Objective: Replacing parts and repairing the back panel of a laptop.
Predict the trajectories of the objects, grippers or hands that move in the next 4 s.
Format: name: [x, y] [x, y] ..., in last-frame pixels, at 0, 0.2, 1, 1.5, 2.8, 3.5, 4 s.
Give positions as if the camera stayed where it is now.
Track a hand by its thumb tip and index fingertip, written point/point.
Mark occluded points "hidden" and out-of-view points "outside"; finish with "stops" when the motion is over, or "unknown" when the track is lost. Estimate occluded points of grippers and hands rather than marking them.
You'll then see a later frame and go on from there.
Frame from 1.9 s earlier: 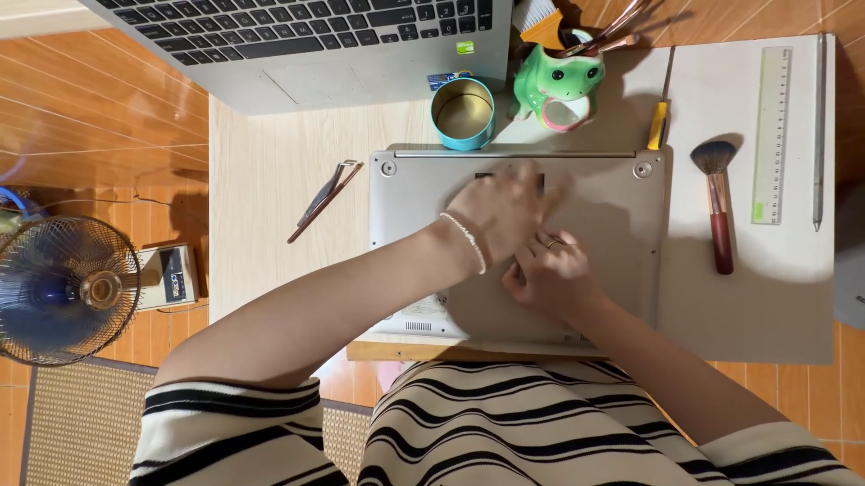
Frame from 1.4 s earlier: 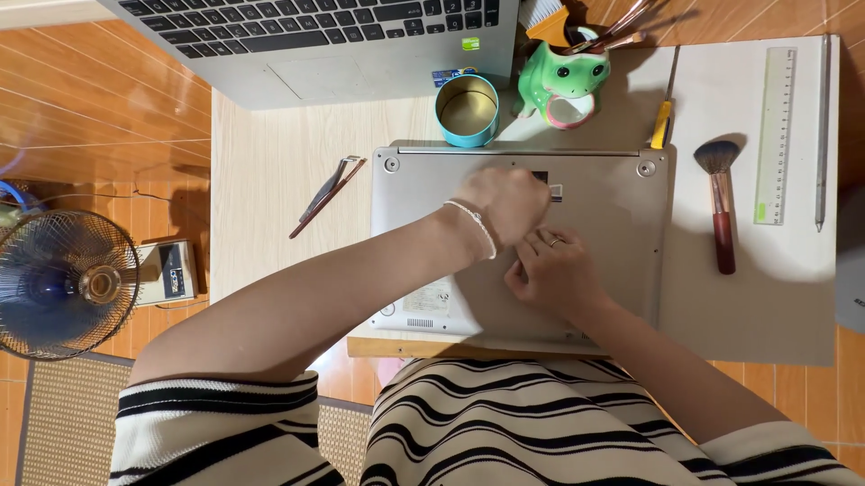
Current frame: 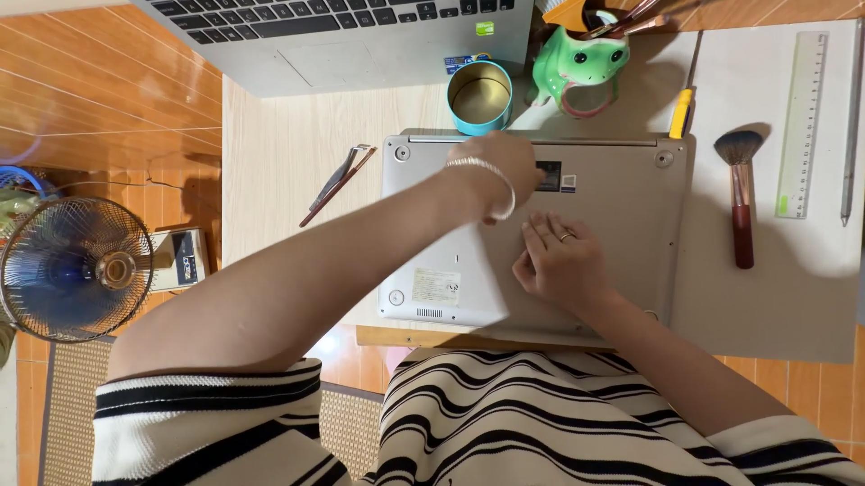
left hand: [510, 200]/[529, 184] [531, 205]/[534, 196] [479, 206]/[477, 210] [518, 238]/[518, 234] [483, 196]/[486, 200] [519, 184]/[537, 172] [505, 194]/[513, 180]
right hand: [532, 253]/[530, 227] [531, 254]/[531, 236] [525, 249]/[524, 225] [523, 258]/[525, 253] [510, 196]/[510, 188] [527, 192]/[524, 174] [524, 195]/[523, 170]

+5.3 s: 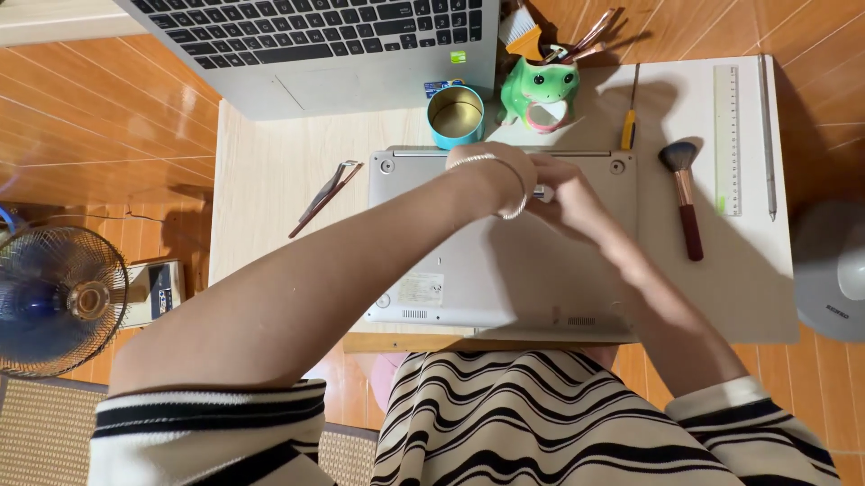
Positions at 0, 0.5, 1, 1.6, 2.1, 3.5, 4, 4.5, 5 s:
yellow and red screwdriver: hidden hidden hidden hidden [464, 195] [361, 268] [437, 238] [465, 208] [473, 205]
left hand: [502, 205]/[508, 195] [474, 229]/[488, 216] [514, 202]/[514, 193] [519, 199]/[512, 204] [426, 220]/[448, 197] [341, 285]/[352, 272] [438, 235]/[437, 240] [470, 205]/[456, 217] [477, 207]/[460, 214]
right hand: [514, 199]/[509, 173] [502, 209]/[508, 195] [503, 192]/[520, 182] [523, 203]/[516, 178] [512, 216]/[518, 190] [519, 234]/[512, 214] [535, 179]/[529, 170] [527, 182]/[527, 174] [528, 182]/[526, 173]

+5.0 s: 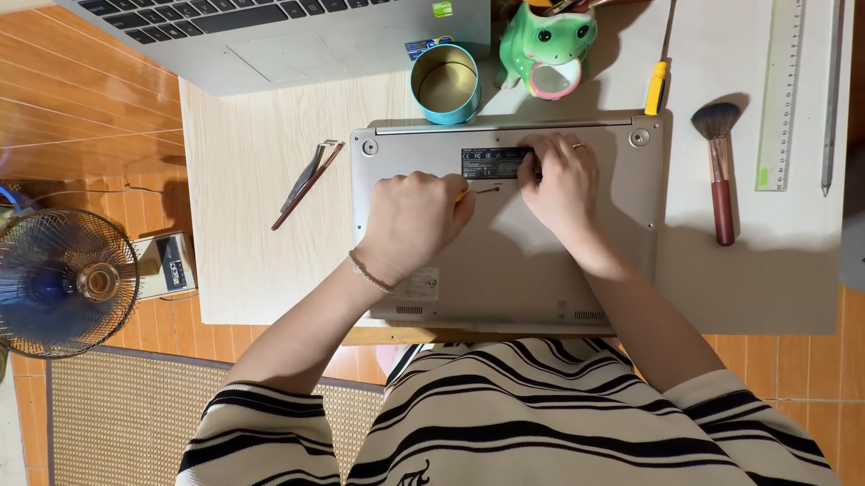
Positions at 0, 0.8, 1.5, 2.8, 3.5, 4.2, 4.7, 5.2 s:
yellow and red screwdriver: [464, 194] hidden hidden [297, 297] [298, 279] [346, 383] [387, 358] [386, 354]
round teal tin: [445, 84] [445, 84] [445, 84] [427, 95] [429, 192] [453, 274] stops
left hand: [467, 197]/[449, 205] [469, 165]/[469, 163] [491, 196]/[509, 180] [318, 295]/[328, 290] [296, 298]/[296, 283] [339, 404]/[330, 387] [391, 374]/[371, 372] [393, 370]/[370, 368]
right hand: [530, 157]/[528, 147] [529, 160]/[527, 148] [533, 167]/[535, 155] [425, 138]/[455, 58] [439, 232]/[465, 128] [463, 304]/[489, 246] [465, 300]/[487, 255] [464, 302]/[488, 256]

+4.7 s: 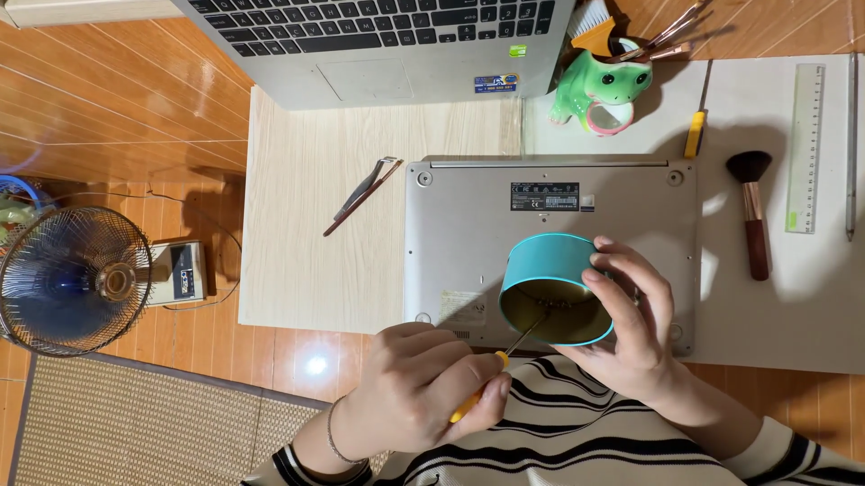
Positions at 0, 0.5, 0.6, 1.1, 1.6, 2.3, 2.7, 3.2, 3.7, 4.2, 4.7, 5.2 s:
yellow and red screwdriver: [499, 360] [498, 357] [492, 359] [432, 321] [378, 267] [350, 206] [357, 208] stops
round teal tin: [557, 289] [557, 289] [557, 288] [535, 284] [497, 146] [478, 117] stops
left hand: [503, 376]/[483, 373] [505, 372]/[482, 369] [494, 374]/[477, 369] [407, 306]/[417, 316] [339, 252]/[361, 269] [322, 201]/[343, 211] [334, 202]/[350, 213] stops
right hand: [539, 316]/[586, 273] [538, 318]/[588, 273] [538, 317]/[588, 272] [526, 318]/[562, 251] [481, 182]/[522, 108] [460, 192]/[474, 149] [443, 229]/[438, 207] stops

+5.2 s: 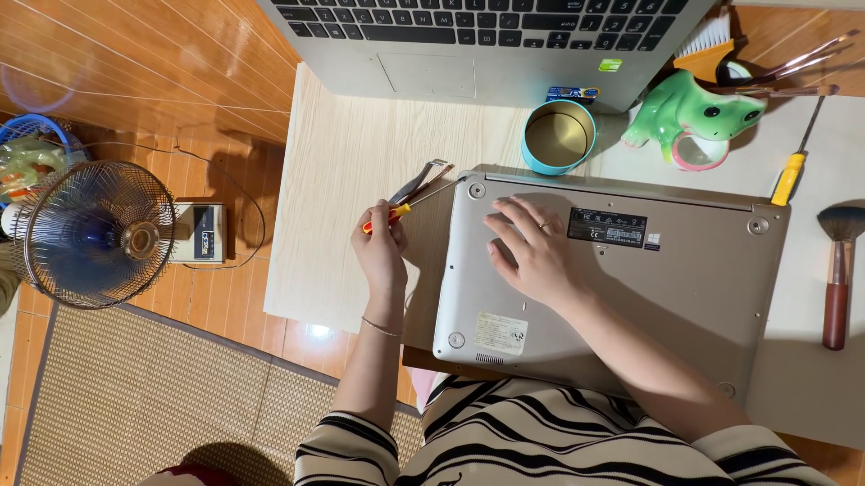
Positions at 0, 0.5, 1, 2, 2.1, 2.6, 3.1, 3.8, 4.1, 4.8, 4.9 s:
yellow and red screwdriver: [404, 209] [405, 209] [405, 209] [398, 199] [398, 197] [411, 179] [415, 177] hidden hidden hidden hidden
left hand: [380, 201]/[395, 213] [382, 204]/[398, 213] [382, 203]/[398, 214] [389, 204]/[390, 187] [398, 199]/[394, 184] [426, 171]/[412, 172] [428, 168]/[416, 172] [461, 158]/[460, 164] [470, 161]/[461, 170] [477, 163]/[494, 105] [452, 138]/[465, 100]
right hand: [492, 244]/[491, 222] [492, 244]/[491, 222] [493, 244]/[490, 223] [473, 218]/[472, 179] [475, 217]/[475, 185] [476, 216]/[475, 183] [475, 216]/[475, 183] [508, 247]/[501, 218] [521, 260]/[511, 230] stops

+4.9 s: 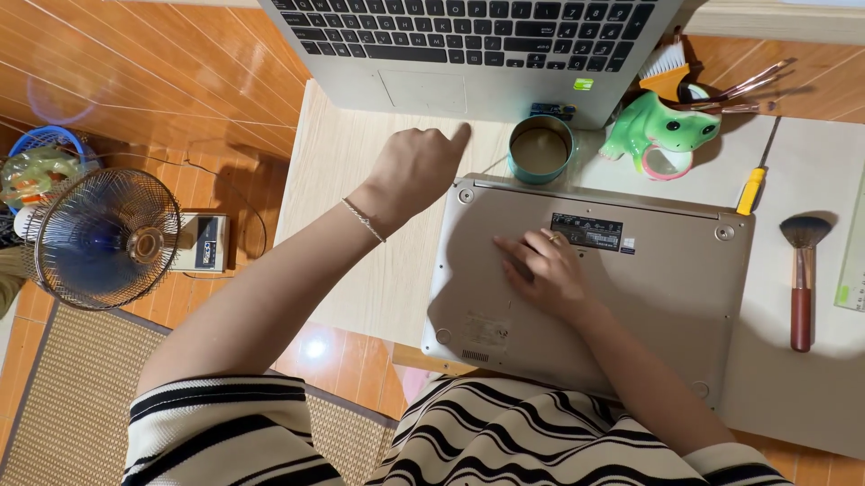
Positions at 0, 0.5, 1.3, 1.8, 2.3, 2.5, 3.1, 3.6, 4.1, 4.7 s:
yellow and red screwdriver: hidden hidden [456, 130] [501, 131] [480, 140] [485, 267] [442, 222] [413, 191] [429, 180] hidden
left hand: [442, 151]/[455, 118] [466, 157]/[504, 144] [472, 158]/[435, 188] [493, 153]/[467, 132] [469, 154]/[461, 146] [503, 262]/[497, 238] [430, 221]/[430, 210] [415, 195]/[413, 196] [423, 173]/[413, 184] [455, 188]/[453, 182]
right hand: [508, 266]/[498, 239] [510, 265]/[499, 239] [509, 261]/[500, 236] [508, 262]/[499, 241] [510, 264]/[503, 244] [539, 258]/[518, 249] [507, 270]/[504, 250] [503, 268]/[497, 261] stops

